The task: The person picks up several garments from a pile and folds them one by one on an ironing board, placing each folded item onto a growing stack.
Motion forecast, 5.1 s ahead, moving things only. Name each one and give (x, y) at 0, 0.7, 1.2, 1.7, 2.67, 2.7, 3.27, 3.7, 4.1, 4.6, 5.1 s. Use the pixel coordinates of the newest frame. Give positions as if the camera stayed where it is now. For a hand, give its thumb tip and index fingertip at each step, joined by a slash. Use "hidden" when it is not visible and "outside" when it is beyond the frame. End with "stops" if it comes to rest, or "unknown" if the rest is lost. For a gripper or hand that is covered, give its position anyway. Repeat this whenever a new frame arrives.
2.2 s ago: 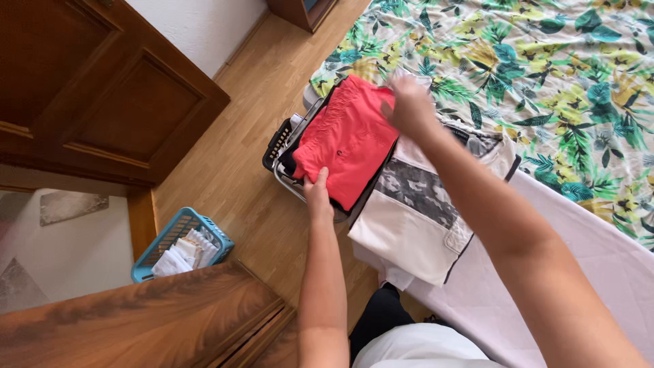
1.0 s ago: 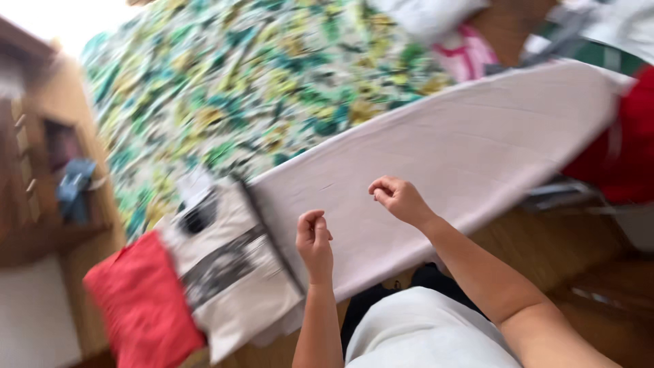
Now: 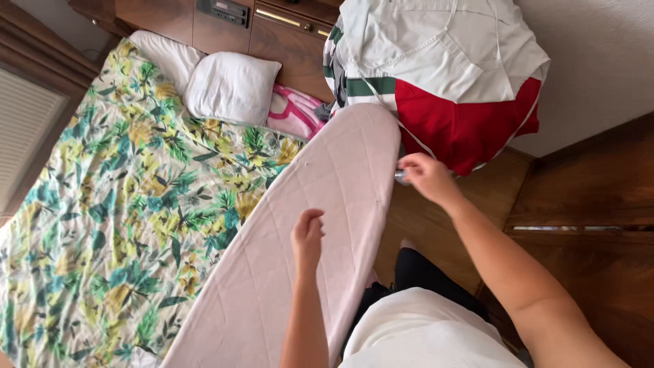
white apron with ties: (445, 49) (442, 35) (441, 34) (407, 88) (294, 264) (293, 264) (238, 336) (282, 264) (217, 246) (246, 280) (283, 264)
left hand: (315, 221)/(320, 215) (336, 70)/(334, 72) (323, 61)/(323, 51) (251, 176)/(245, 174) outside outside outside (210, 350)/(219, 353) outside outside outside/(223, 366)
right hand: (409, 170)/(400, 164) (535, 68)/(536, 61) (533, 62)/(539, 65) (502, 75)/(512, 67) (361, 208)/(363, 195) (360, 210)/(359, 195) (381, 184)/(373, 179) (352, 168)/(358, 172) (345, 114)/(342, 111) (314, 132)/(315, 134) (344, 163)/(345, 165)

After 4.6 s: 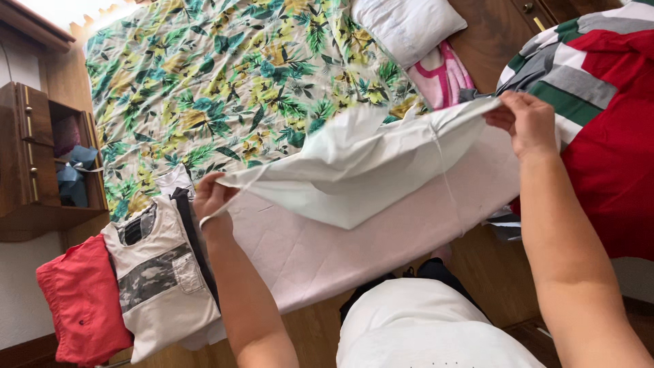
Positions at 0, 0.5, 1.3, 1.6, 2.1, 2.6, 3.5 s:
white apron with ties: (353, 169) (367, 185) (375, 177) (377, 195) (390, 189) (387, 194) (399, 188)
left hand: (225, 181)/(223, 176) (254, 230)/(256, 222) (333, 139)/(334, 130) (361, 275)/(371, 278) (337, 253)/(345, 254) (316, 234)/(327, 256) (268, 277)/(275, 272)
right hand: (501, 94)/(499, 96) (483, 146)/(481, 148) (474, 173)/(479, 169) (478, 139)/(474, 135) (491, 120)/(480, 114) (499, 139)/(498, 133) (514, 142)/(520, 139)

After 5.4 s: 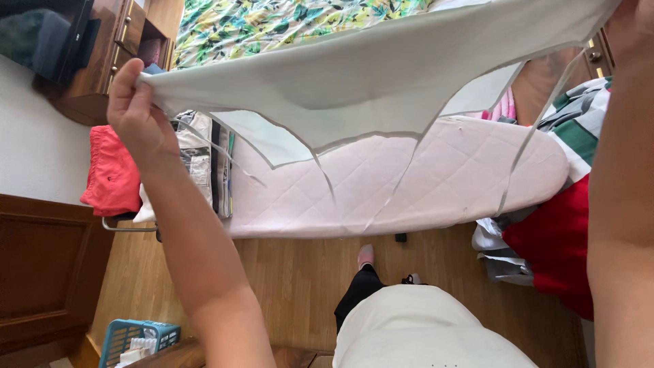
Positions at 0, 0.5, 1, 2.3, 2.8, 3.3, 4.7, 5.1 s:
white apron with ties: (353, 87) (359, 111) (362, 137) (370, 178) (369, 183) (363, 185) (359, 169) (356, 171)
left hand: (148, 84)/(136, 65) (83, 129)/(79, 121) (162, 91)/(154, 86) (248, 217)/(253, 214) (260, 181)/(265, 181) (318, 166)/(314, 163) (287, 204)/(295, 196) (257, 199)/(261, 200)

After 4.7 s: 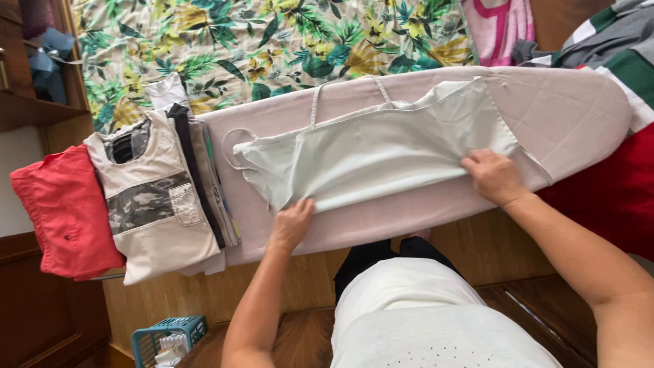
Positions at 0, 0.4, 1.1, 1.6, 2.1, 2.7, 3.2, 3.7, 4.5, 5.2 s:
white apron with ties: (378, 151) (375, 154) (346, 162) (362, 158) (384, 156) (374, 156) stops
left hand: (302, 212)/(310, 201) (266, 215)/(271, 214) (435, 131)/(428, 120) (477, 126)/(465, 122) (466, 101)/(462, 97) (470, 106)/(481, 90) (359, 131)/(357, 126) (352, 129)/(349, 125) (238, 158)/(236, 155) (328, 89)/(329, 83)
right hand: (477, 169)/(465, 163) (514, 146)/(515, 150) (450, 161)/(459, 151) (553, 127)/(550, 121) (588, 102)/(576, 96) (577, 108)/(578, 90) (487, 114)/(486, 102) (492, 94)/(494, 91) (492, 93)/(494, 88) (531, 108)/(535, 97)

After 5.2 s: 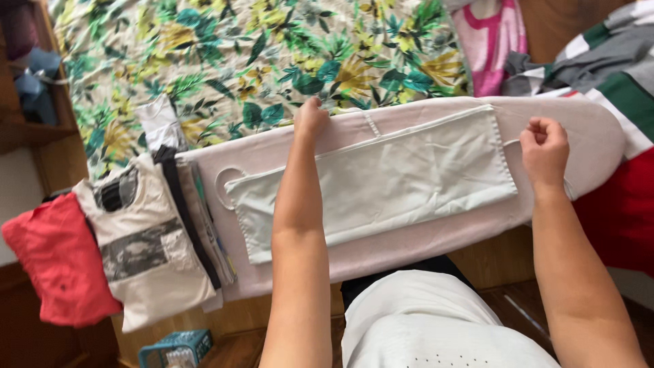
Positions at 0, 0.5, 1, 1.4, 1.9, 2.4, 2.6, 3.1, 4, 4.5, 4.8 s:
white apron with ties: (373, 182) (375, 184) (371, 179) (373, 189) (366, 187) (363, 185) (367, 186) (369, 185) (366, 190) (358, 196) (354, 196)
left hand: (320, 115)/(321, 108) (334, 193)/(349, 189) (356, 197)/(363, 196) (370, 182)/(381, 179) (421, 184)/(418, 176) (423, 223)/(421, 216) (330, 206)/(328, 187) (269, 212)/(267, 203) (188, 187)/(186, 176) (156, 215)/(145, 211) (103, 199)/(99, 204)
right hand: (528, 134)/(531, 122) (547, 177)/(559, 162) (559, 193)/(560, 194) (464, 171)/(463, 174) (462, 151)/(466, 151) (479, 142)/(476, 138) (480, 141)/(477, 137) (480, 145)/(480, 140) stops

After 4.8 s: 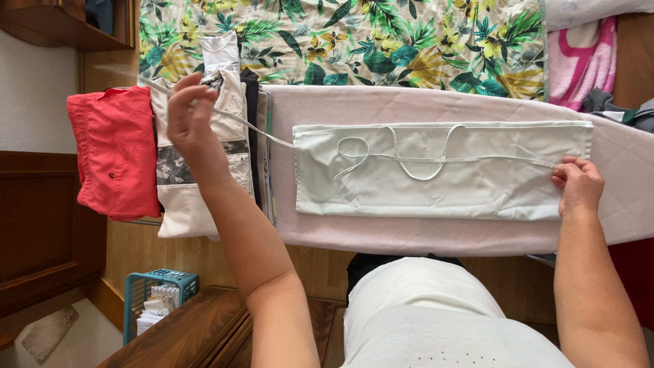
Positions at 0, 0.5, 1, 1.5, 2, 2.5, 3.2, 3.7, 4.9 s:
white apron with ties: (437, 170) (434, 169) (434, 165) (438, 169) (491, 166) (492, 163) (506, 163) (507, 168) (526, 169)
left hand: (206, 91)/(203, 94) (386, 177)/(396, 175) (301, 151)/(294, 154) (310, 159)/(305, 146) (418, 154)/(408, 129) (548, 156)/(541, 135) (457, 202)/(452, 202) (429, 174)/(420, 168) (516, 166)/(498, 138)
right hand: (559, 166)/(563, 160) (557, 168)/(559, 161) (520, 166)/(522, 159) (439, 132)/(427, 135) (503, 141)/(480, 143) (599, 163)/(564, 162) (571, 175)/(570, 162) (608, 170)/(614, 161) (533, 228)/(521, 218)

